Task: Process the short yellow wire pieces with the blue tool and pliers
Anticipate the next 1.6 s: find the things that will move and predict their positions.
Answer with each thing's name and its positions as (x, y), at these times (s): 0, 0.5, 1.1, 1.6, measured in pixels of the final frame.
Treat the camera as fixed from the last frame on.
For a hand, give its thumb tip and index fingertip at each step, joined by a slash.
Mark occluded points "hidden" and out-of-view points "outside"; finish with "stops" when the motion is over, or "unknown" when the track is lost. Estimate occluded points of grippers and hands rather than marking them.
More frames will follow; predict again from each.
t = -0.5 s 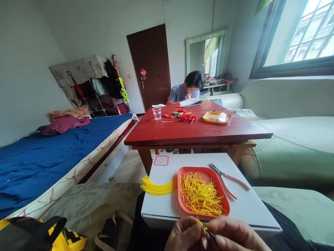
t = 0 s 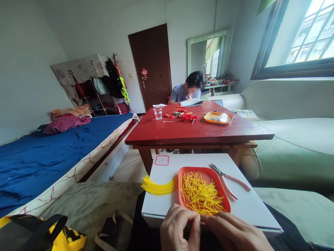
small blue metal-tipped tool: hidden (204, 215) (204, 223) (204, 227)
short yellow wire piece: hidden (198, 211) (198, 220) (198, 223)
left hand: (194, 215)/(201, 224) (196, 212)/(198, 223) (197, 225)/(194, 225) (201, 228)/(196, 232)

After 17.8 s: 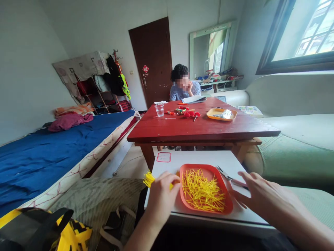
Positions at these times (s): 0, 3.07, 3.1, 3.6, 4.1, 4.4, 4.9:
short yellow wire piece: hidden (220, 230) (220, 230) (222, 233) (223, 236) (225, 238) (214, 229)
left hand: (177, 185)/(182, 184) (222, 245)/(216, 247) (222, 245)/(215, 246) (227, 250)/outside (228, 245)/outside (222, 245)/outside (208, 227)/(206, 241)

